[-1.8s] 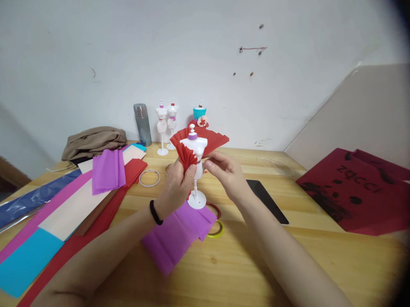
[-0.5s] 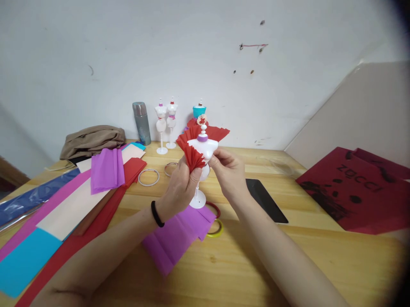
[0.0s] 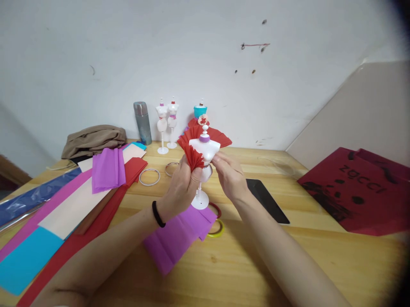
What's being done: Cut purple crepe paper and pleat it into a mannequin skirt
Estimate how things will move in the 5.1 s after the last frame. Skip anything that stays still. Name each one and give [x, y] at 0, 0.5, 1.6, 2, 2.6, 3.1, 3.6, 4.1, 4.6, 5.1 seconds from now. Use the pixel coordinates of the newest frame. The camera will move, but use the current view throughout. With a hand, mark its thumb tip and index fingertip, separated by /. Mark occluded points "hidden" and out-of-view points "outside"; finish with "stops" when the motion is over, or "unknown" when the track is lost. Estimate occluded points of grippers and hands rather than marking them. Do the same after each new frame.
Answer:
right hand: [210, 155]/[203, 165] [209, 156]/[206, 170] [209, 155]/[204, 150] [207, 155]/[215, 144] [209, 158]/[209, 141] [207, 161]/[206, 150] [205, 164]/[205, 152] stops

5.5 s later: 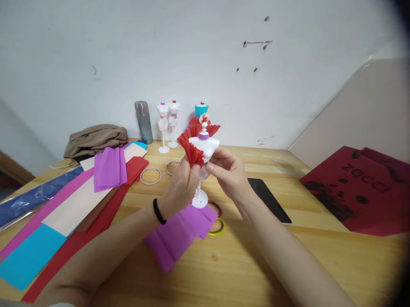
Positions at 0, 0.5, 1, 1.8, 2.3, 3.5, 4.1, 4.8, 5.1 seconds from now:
left hand: [199, 163]/[207, 155] [197, 162]/[205, 154] [198, 161]/[205, 150] [197, 164]/[195, 152] [193, 162]/[189, 166] [192, 160]/[195, 163] stops

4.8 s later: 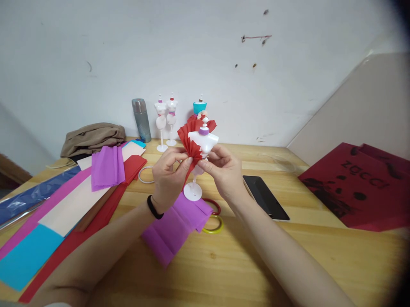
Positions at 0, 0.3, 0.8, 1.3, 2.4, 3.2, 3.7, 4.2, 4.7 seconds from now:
white mini mannequin with purple collar: [205, 148] [205, 147] [204, 146] [201, 147] [202, 145] [214, 154] [218, 155] stops
pleated red crepe paper: [192, 149] [192, 149] [192, 148] [188, 148] [189, 142] [199, 149] [204, 150] stops
left hand: [191, 157]/[192, 161] [191, 157]/[193, 159] [194, 158]/[191, 157] [195, 157]/[188, 155] [196, 155]/[194, 142] [203, 164]/[206, 168] [206, 166]/[213, 168] stops
right hand: [196, 161]/[201, 148] [197, 161]/[201, 148] [196, 160]/[199, 145] [201, 158]/[196, 143] [202, 157]/[204, 155] [234, 135]/[220, 148] [235, 132]/[236, 154] [226, 129]/[221, 141] [212, 127]/[229, 141]

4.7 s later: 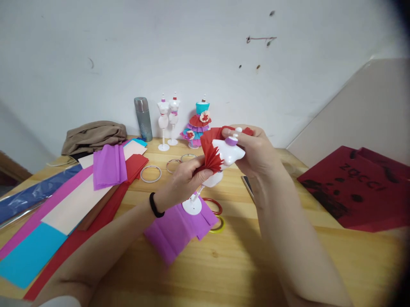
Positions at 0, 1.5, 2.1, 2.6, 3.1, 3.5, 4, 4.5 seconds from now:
white mini mannequin with purple collar: [225, 157] [210, 147] [207, 146] [209, 147] [216, 143] [214, 144] [211, 145] [209, 147]
pleated red crepe paper: [211, 153] [196, 146] [194, 146] [196, 146] [201, 145] [200, 146] [197, 146] [195, 148]
left hand: [215, 168]/[220, 168] [201, 158]/[205, 156] [198, 157]/[200, 156] [199, 158]/[201, 159] [196, 157]/[194, 146] [195, 156]/[196, 157] [195, 157]/[197, 157] [198, 156]/[194, 155]
right hand: [220, 129]/[236, 143] [208, 156]/[204, 157] [198, 157]/[199, 149] [200, 158]/[198, 151] [204, 153]/[201, 148] [202, 156]/[199, 148] [201, 157]/[199, 148] [200, 158]/[198, 147]

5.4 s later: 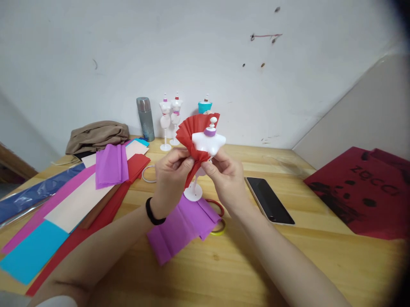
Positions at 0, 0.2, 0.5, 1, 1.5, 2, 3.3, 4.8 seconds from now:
white mini mannequin with purple collar: [209, 147] [211, 146] [214, 143] [214, 141] [213, 140] [212, 141] [216, 137] [218, 137]
pleated red crepe paper: [195, 151] [196, 149] [199, 148] [200, 146] [199, 145] [199, 145] [203, 144] [204, 145]

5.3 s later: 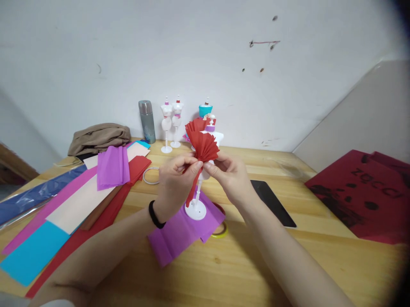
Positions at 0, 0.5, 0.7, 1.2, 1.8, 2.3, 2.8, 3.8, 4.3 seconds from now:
white mini mannequin with purple collar: [218, 139] [217, 140] [213, 142] [208, 146] [207, 146] [210, 146] [211, 145] [206, 164] [206, 172]
pleated red crepe paper: [204, 147] [202, 146] [199, 147] [196, 147] [195, 150] [196, 152] [197, 154] [202, 152] [204, 152]
left hand: [200, 162]/[201, 166] [199, 161]/[197, 163] [199, 161]/[195, 161] [203, 161]/[192, 159] [203, 162]/[196, 157] [206, 164]/[197, 160] [205, 166]/[195, 163] [199, 159]/[195, 153] [197, 159]/[206, 159]

